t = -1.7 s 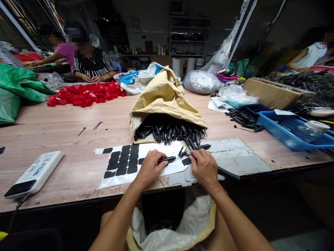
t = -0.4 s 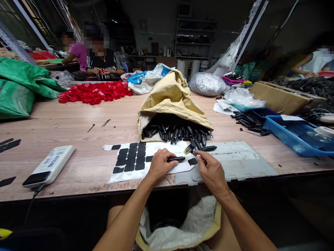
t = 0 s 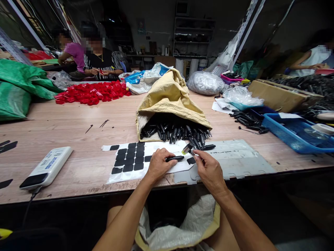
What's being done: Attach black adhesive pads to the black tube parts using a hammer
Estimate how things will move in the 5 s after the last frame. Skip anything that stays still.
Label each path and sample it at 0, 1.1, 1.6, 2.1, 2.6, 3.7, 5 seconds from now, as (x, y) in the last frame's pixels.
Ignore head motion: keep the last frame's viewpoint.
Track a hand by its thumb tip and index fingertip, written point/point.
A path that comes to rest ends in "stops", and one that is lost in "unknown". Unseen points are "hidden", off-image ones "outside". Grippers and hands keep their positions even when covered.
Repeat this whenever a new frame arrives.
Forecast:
small hammer with black handle: (209, 170) (207, 173) (215, 168) (215, 169) stops
left hand: (176, 160)/(176, 157) (175, 162)/(176, 159) (176, 161)/(176, 158) (176, 160)/(177, 158) (173, 161)/(175, 161) (173, 153)/(172, 164) (195, 143)/(191, 143)
right hand: (197, 157)/(193, 151) (189, 160)/(183, 155) (199, 155)/(194, 150) (183, 164)/(183, 155) (180, 163)/(180, 164) (197, 158)/(196, 155) (196, 159)/(196, 159)

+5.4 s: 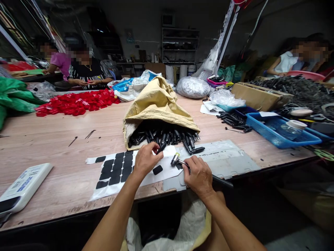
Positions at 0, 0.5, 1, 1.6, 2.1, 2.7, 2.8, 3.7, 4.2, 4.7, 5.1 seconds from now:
small hammer with black handle: (203, 172) (203, 173) (193, 178) (198, 182) (205, 172) stops
black tube part: (161, 149) (164, 167) (164, 167) (164, 168) (164, 167) (180, 220) hidden hidden hidden hidden hidden
black tube part: hidden hidden hidden hidden hidden hidden hidden hidden (158, 160) (166, 164) (168, 164)
left hand: (160, 153)/(160, 151) (164, 170)/(164, 166) (165, 171)/(165, 166) (165, 171)/(164, 166) (165, 167)/(165, 167) (178, 219)/(181, 221) (168, 221)/(170, 222) (156, 144)/(153, 146) (158, 164)/(157, 159) (168, 167)/(166, 162) (168, 167)/(168, 163)
right hand: (185, 165)/(185, 164) (188, 160)/(185, 155) (178, 166)/(173, 158) (182, 166)/(177, 161) (189, 160)/(186, 156) (188, 160)/(186, 155) (188, 161)/(186, 156) (188, 161)/(186, 156) (188, 161)/(186, 156) (188, 161)/(186, 156) (190, 158)/(186, 152)

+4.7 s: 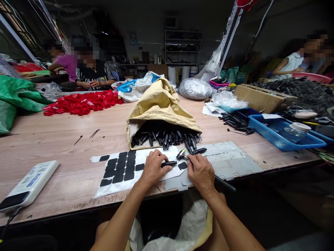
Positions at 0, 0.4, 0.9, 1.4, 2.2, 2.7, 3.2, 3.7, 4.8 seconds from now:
small hammer with black handle: (207, 172) (207, 170) (198, 180) (205, 178) (209, 174) stops
left hand: (170, 167)/(168, 162) (171, 167)/(170, 163) (170, 166)/(171, 163) (170, 165)/(171, 163) (169, 164)/(171, 162) (168, 165)/(171, 164) (167, 159)/(166, 171) (168, 160)/(165, 171) (183, 153)/(182, 158)
right hand: (190, 161)/(188, 156) (192, 159)/(188, 152) (184, 167)/(177, 160) (189, 164)/(184, 157) (174, 165)/(178, 166) (175, 165)/(177, 170) (185, 164)/(185, 160) (189, 162)/(190, 162) (188, 165)/(189, 165)

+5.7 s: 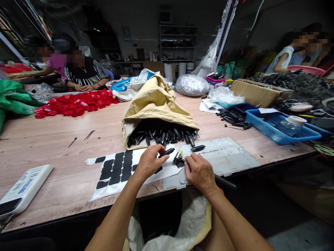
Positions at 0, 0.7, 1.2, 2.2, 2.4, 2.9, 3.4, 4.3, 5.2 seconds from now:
small hammer with black handle: (206, 172) (196, 175) (196, 173) (207, 169) stops
black tube part: (166, 153) (165, 163) (165, 162) (165, 160) (167, 165) hidden hidden hidden hidden
left hand: (167, 156)/(165, 154) (166, 165)/(166, 161) (166, 165)/(166, 162) (163, 159)/(165, 164) (166, 165)/(168, 167) (153, 223)/(155, 221) (154, 142)/(153, 143) (166, 161)/(165, 159) (166, 162)/(166, 159)
right hand: (187, 162)/(187, 163) (180, 162)/(175, 156) (180, 161)/(175, 154) (189, 158)/(186, 153) stops

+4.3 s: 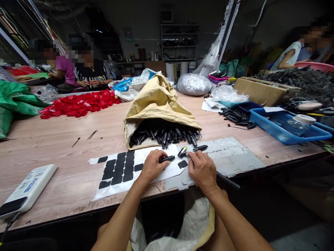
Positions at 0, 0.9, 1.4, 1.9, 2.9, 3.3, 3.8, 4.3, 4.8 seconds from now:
small hammer with black handle: (210, 169) (210, 170) (210, 170) (211, 170) (201, 171) (194, 179) (205, 173) (209, 170) (208, 170)
right hand: (192, 159)/(189, 154) (192, 159)/(189, 153) (192, 159)/(188, 153) (191, 159)/(189, 154) (187, 157)/(183, 151) (178, 164)/(171, 156) (188, 159)/(183, 152) (172, 163)/(174, 159) (172, 162)/(173, 166)

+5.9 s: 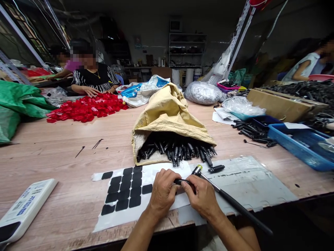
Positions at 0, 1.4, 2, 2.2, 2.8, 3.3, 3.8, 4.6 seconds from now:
small hammer with black handle: (231, 201) (231, 201) (231, 201) (231, 201) (231, 201) (228, 199) (229, 214) (217, 220)
black tube part: (182, 182) (185, 184) (193, 250) hidden hidden hidden hidden hidden
black tube part: hidden hidden hidden hidden hidden (156, 158) (179, 195) (179, 185)
left hand: (176, 185)/(181, 182) (180, 184)/(182, 180) outside outside (153, 151)/(155, 145) (164, 159)/(161, 158) (181, 196)/(182, 191) (180, 189)/(181, 184)
right hand: (183, 182)/(187, 189) (185, 183)/(188, 188) (192, 250)/outside (191, 238)/(194, 244) (220, 192)/(218, 180) (217, 191)/(214, 185) (220, 206)/(214, 200) (209, 208)/(198, 189)

